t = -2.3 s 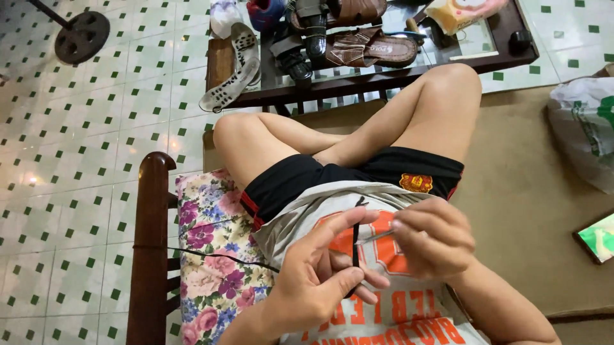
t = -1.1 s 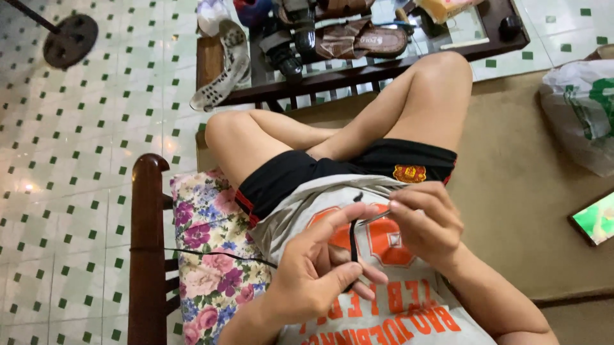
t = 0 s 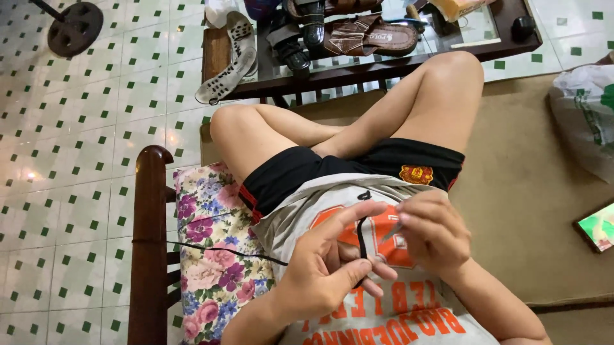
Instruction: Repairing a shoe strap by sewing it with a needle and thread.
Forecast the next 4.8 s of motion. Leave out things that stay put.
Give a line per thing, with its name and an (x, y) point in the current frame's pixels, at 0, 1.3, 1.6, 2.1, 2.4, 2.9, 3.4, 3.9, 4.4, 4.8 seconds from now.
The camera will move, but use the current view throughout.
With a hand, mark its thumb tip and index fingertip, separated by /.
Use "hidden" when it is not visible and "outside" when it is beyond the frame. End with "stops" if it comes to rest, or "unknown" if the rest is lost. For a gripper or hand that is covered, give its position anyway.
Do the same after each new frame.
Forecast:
black strap cord: (362, 241) (353, 246) (342, 237) (343, 246) (344, 248) (347, 244) (341, 252) (342, 255) (356, 258) (372, 249)
metal sewing awl: (393, 231) (387, 243) (371, 225) (362, 236) (360, 236) (357, 249) (366, 242) (363, 232) (405, 210) (408, 197)
left hand: (373, 258)/(380, 210) (369, 267)/(379, 212) (355, 253)/(359, 199) (357, 262)/(362, 217) (357, 263)/(365, 217) (361, 262)/(366, 215) (355, 274)/(364, 218) (356, 281)/(365, 216) (369, 288)/(391, 226) (373, 276)/(394, 229)
right hand: (406, 226)/(402, 220) (401, 230)/(389, 229) (384, 219)/(380, 219) (366, 218)/(364, 217) (376, 216)/(365, 213) (373, 238)/(363, 229) (379, 228)/(373, 226) (374, 221)/(376, 215) (390, 209)/(383, 169) (386, 188)/(376, 192)

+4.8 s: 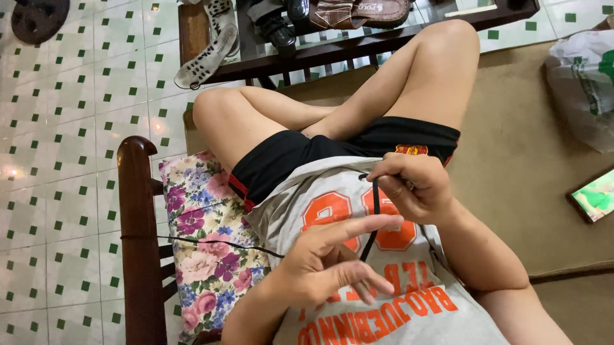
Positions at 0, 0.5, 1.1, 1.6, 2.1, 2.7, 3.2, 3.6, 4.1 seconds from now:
black strap cord: (370, 241) (374, 214) (347, 236) (341, 230) (340, 235) (344, 244) (347, 252) (347, 250) (350, 258)
metal sewing awl: (407, 184) (408, 173) (385, 208) (352, 240) (368, 229) (372, 216) (357, 231) (370, 210) (357, 234)
left hand: (373, 272)/(394, 220) (365, 252)/(388, 225) (350, 251)/(366, 211) (349, 254)/(353, 200) (346, 254)/(354, 201) (348, 263)/(361, 209) (355, 273)/(370, 216) (351, 272)/(370, 215) (355, 278)/(371, 218)
right hand: (383, 175)/(373, 179) (387, 162)/(375, 165) (398, 211)/(388, 207) (378, 232)/(364, 230) (387, 218)/(377, 218) (388, 211)/(376, 205) (377, 219)/(364, 212) (384, 212)/(377, 205) (373, 222)/(366, 215)

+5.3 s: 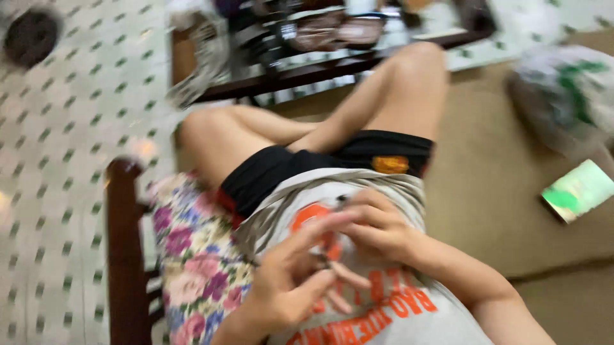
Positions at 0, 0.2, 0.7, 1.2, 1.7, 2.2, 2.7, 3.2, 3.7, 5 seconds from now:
black strap cord: (326, 249) (325, 235) (344, 252) (353, 214) (349, 210) (332, 228) (316, 232) (317, 233) (315, 237) (323, 243)
metal sewing awl: (339, 244) (340, 247) (372, 220) (392, 179) (384, 164) (349, 231) (330, 232) (342, 237) (337, 215) (341, 220)
left hand: (339, 270)/(349, 216) (338, 260)/(335, 208) (342, 282)/(347, 225) (337, 274)/(347, 233) (333, 272)/(341, 225) (337, 251)/(342, 203) (324, 250)/(330, 205) (324, 250)/(331, 204) (323, 254)/(329, 206) (331, 262)/(343, 214)
right hand: (349, 243)/(341, 224) (374, 238)/(349, 223) (363, 220)/(345, 207) (380, 172)/(369, 167) (372, 165)/(369, 147) (365, 225)/(351, 219) (346, 244)/(338, 219) (349, 239)/(344, 220) (346, 223)/(341, 212) (353, 211)/(347, 205)

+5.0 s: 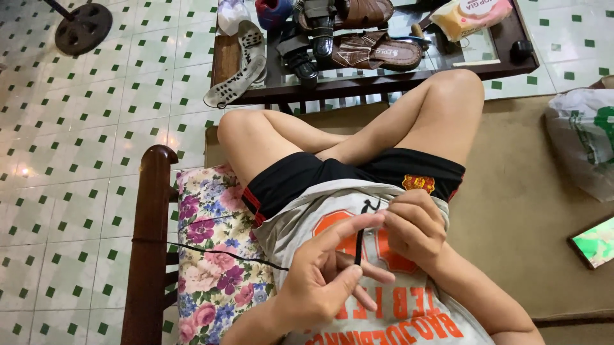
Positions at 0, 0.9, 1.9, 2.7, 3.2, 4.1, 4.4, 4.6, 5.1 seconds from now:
black strap cord: (359, 246) (358, 259) (359, 260) (370, 231) (365, 246) (376, 236) (361, 256) (363, 261) (364, 251)
metal sewing awl: (373, 228) (362, 244) hidden hidden hidden hidden (377, 214) (404, 233) (408, 196)
left hand: (365, 266)/(381, 221) (365, 271)/(381, 226) (357, 266)/(376, 229) (359, 267)/(379, 243) (367, 269)/(368, 239) (372, 268)/(383, 237) (360, 273)/(373, 232) (360, 278)/(379, 239) (367, 275)/(378, 233)
right hand: (387, 221)/(381, 214) (380, 240)/(378, 229) (381, 250)/(375, 238) (392, 233)/(381, 229) (412, 246)/(383, 234) (398, 247)/(383, 232) (402, 229)/(391, 201) (383, 232)/(364, 220) (394, 178)/(384, 175)

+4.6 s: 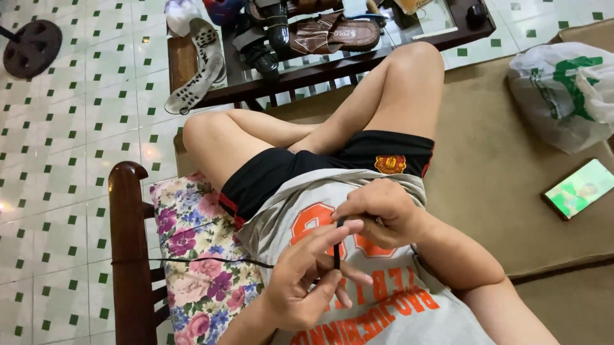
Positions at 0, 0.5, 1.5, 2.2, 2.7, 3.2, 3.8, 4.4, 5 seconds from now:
black strap cord: (337, 254) (338, 243) (323, 230) (316, 232) (313, 234) (312, 237) (317, 246) (322, 250) (318, 240)
metal sewing awl: (374, 219) (376, 182) (368, 169) (348, 221) (328, 237) (340, 220) (339, 220) (342, 229) (354, 221)
left hand: (337, 270)/(348, 230) (342, 267)/(348, 224) (322, 247)/(333, 202) (321, 251)/(322, 200) (320, 256)/(321, 203) (319, 254)/(323, 203) (326, 265)/(331, 212) (330, 269)/(334, 214) (329, 260)/(330, 209)
right hand: (353, 223)/(335, 212) (361, 166)/(350, 164) (364, 183)/(354, 172) (360, 219)/(356, 211) (343, 228)/(338, 220) (357, 218)/(347, 211) (354, 208)/(348, 206) (347, 212)/(346, 205) (354, 207)/(354, 203)

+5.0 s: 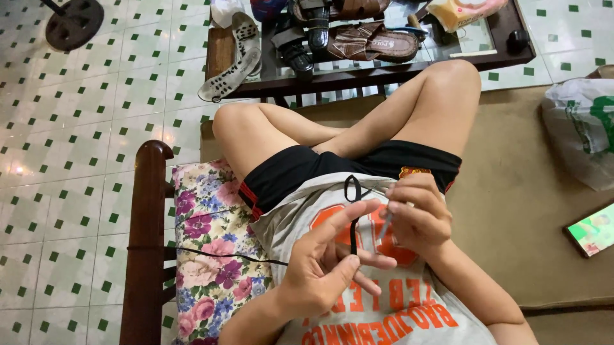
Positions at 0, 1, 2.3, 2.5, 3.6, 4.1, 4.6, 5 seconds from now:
black strap cord: (353, 237) (356, 240) (353, 242) (355, 246) (365, 215) (361, 228) (354, 226) (346, 220)
metal sewing awl: (387, 224) (370, 218) (407, 205) (394, 206) (402, 191) (393, 182) (402, 186) (357, 228)
left hand: (362, 257)/(369, 208) (365, 257)/(377, 206) (360, 263)/(379, 211) (362, 266)/(384, 218) (360, 246)/(372, 226) (366, 250)/(372, 216) (355, 240)/(361, 205) (347, 236)/(354, 198)
right hand: (388, 210)/(389, 207) (372, 205)/(373, 201) (393, 212)/(388, 190) (382, 205)/(367, 200) (376, 177)/(369, 176) (367, 169)/(362, 167) (399, 190)/(392, 180) (381, 225)/(369, 218)

